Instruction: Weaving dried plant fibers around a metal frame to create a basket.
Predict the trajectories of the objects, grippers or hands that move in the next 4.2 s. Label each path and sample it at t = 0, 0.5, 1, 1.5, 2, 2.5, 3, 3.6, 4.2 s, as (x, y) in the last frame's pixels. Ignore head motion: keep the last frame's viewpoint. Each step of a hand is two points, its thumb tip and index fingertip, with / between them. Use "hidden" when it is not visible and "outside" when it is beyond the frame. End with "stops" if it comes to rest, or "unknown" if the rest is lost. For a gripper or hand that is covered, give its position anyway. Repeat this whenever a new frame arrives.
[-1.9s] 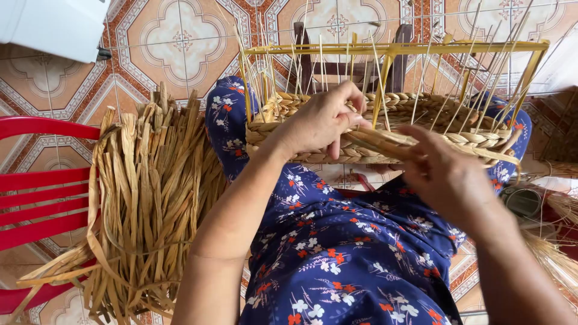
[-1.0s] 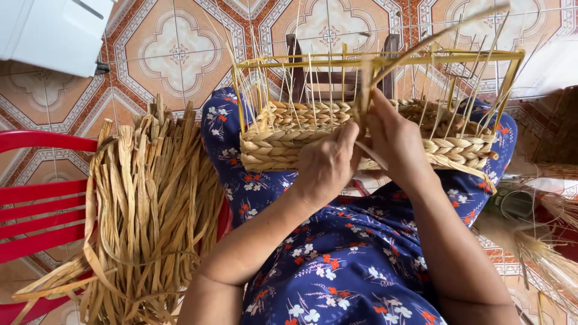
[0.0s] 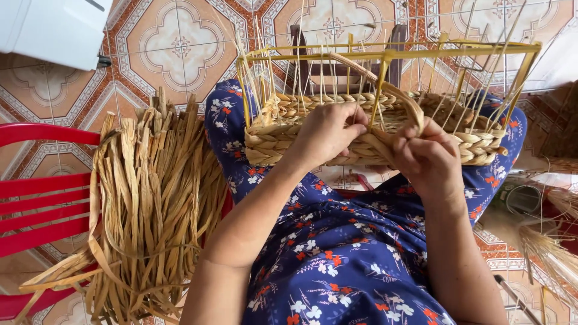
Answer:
woven basket on yellow metal frame: (379, 116) (368, 114) (364, 118) (369, 117) (367, 112) (361, 112) (362, 114) (364, 116) (367, 113)
dried fiber weaving strands: (406, 108) (429, 139) (422, 140) (423, 162) (394, 141) (413, 152) (407, 147) (429, 90) (426, 138)
left hand: (366, 129)/(364, 125) (317, 137)/(325, 133) (348, 142)/(363, 135) (364, 138)/(362, 132) (378, 121)/(374, 119) (389, 127)/(389, 120) (375, 118)/(376, 116) (380, 127)/(375, 127) (390, 125)/(397, 128)
right hand: (416, 143)/(417, 140) (514, 164)/(491, 161) (443, 168)/(442, 155) (377, 139)/(380, 119) (420, 147)/(415, 134) (433, 133)/(461, 99) (401, 165)/(425, 139) (408, 140)/(411, 134) (414, 153)/(429, 132)

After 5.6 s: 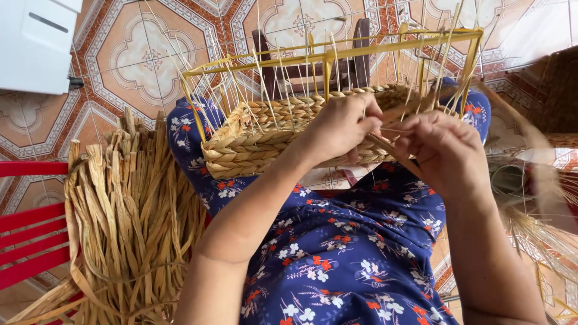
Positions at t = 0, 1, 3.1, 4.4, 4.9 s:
dried fiber weaving strands: (397, 149) (407, 142) (407, 142) (414, 126) (414, 92)
left hand: (377, 120)/(374, 120) (209, 157)/(205, 143) (330, 162)/(334, 149) (374, 106)/(372, 99) (388, 120)/(379, 122)

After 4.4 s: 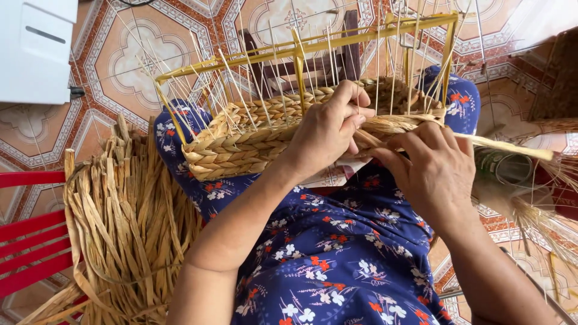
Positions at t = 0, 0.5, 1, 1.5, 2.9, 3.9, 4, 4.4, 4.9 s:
dried fiber weaving strands: (406, 128) (404, 94) (421, 107) (415, 125) (434, 108) (419, 130) (424, 130) (434, 113) (455, 105)
left hand: (363, 110)/(360, 103) (379, 123)/(370, 126) (376, 117)/(375, 116) (374, 124)/(368, 86) (385, 117)/(383, 115) (372, 106)/(368, 95) (390, 117)/(391, 99) (426, 124)/(416, 123) (390, 118)/(401, 103)
right hand: (376, 155)/(393, 139) (393, 120)/(404, 110) (386, 133)/(388, 124) (424, 132)/(438, 125) (496, 102)/(486, 106) (471, 126)/(487, 112) (434, 156)/(451, 135) (456, 123)/(458, 118) (426, 91)/(431, 92)

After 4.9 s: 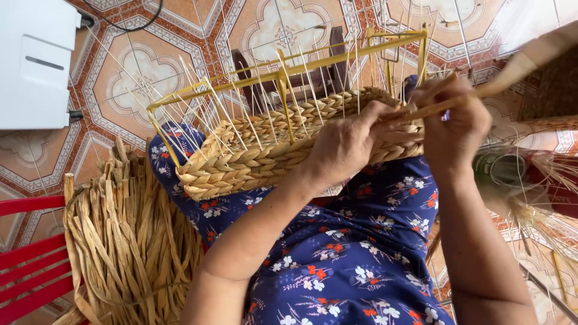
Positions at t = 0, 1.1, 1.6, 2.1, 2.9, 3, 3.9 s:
dried fiber weaving strands: (438, 107) (399, 93) (418, 97) (416, 122) (430, 87) (431, 96) (428, 123)
left hand: (375, 123)/(384, 109) (385, 104)/(381, 103) (396, 120)/(395, 118) (385, 111)/(388, 106) (405, 118)/(398, 116) (400, 125)/(392, 119) (408, 110)/(410, 110)
right hand: (406, 96)/(412, 96) (403, 129)/(393, 112) (412, 134)/(417, 97) (422, 127)/(445, 123) (425, 116)/(422, 112) (416, 114)/(415, 115) (450, 126)/(457, 124)

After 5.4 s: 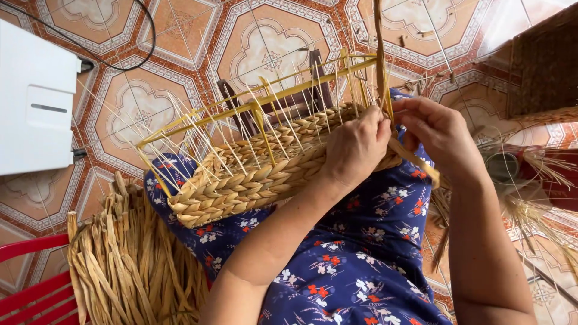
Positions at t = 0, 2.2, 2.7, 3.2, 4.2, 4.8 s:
woven basket on yellow metal frame: (274, 144) hidden hidden hidden (282, 154) (283, 148)
dried fiber weaving strands: (387, 108) hidden hidden hidden (419, 163) (423, 155)
single dried fiber strand: hidden hidden hidden (70, 240) (412, 121) (437, 101)
left hand: (386, 118)/(380, 125) (76, 288)/(76, 289) (104, 264)/(102, 266) (73, 263)/(78, 257) (392, 142)/(391, 141) (388, 124)/(390, 129)

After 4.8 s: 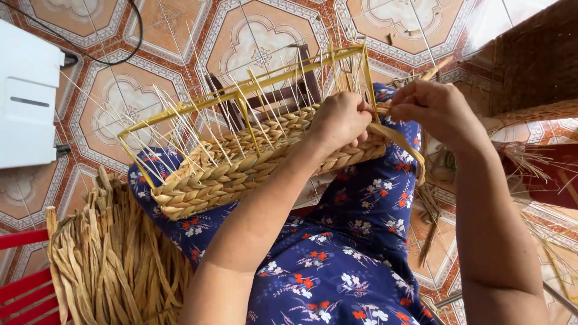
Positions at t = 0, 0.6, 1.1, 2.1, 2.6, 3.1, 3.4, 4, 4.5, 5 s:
woven basket on yellow metal frame: (259, 137) (259, 139) (261, 137) (304, 154) (277, 165) (250, 191) (250, 195) (248, 191) (235, 200) (247, 185)
dried fiber weaving strands: (402, 143) (400, 139) (398, 129) (298, 212) (279, 214) (286, 259) (264, 248) (254, 236) (248, 243) (274, 237)
single dried fiber strand: (415, 86) (416, 86) (401, 103) hidden hidden hidden hidden hidden hidden hidden
left hand: (366, 111)/(369, 117) (364, 104)/(366, 117) (370, 112)/(372, 120) (217, 213)/(219, 218) (195, 222)/(174, 207) (202, 237)/(193, 234) (193, 236)/(192, 227) (203, 223)/(199, 228) (185, 221)/(183, 214) (222, 245)/(231, 228)
right hand: (394, 108)/(392, 101) (382, 116)/(377, 109) (407, 136)/(407, 126) (464, 191)/(394, 116) (379, 180)/(386, 152) (285, 210)/(274, 197) (219, 207)/(220, 200) (272, 219)/(261, 197) (295, 271)/(274, 235) (296, 255)/(277, 252)

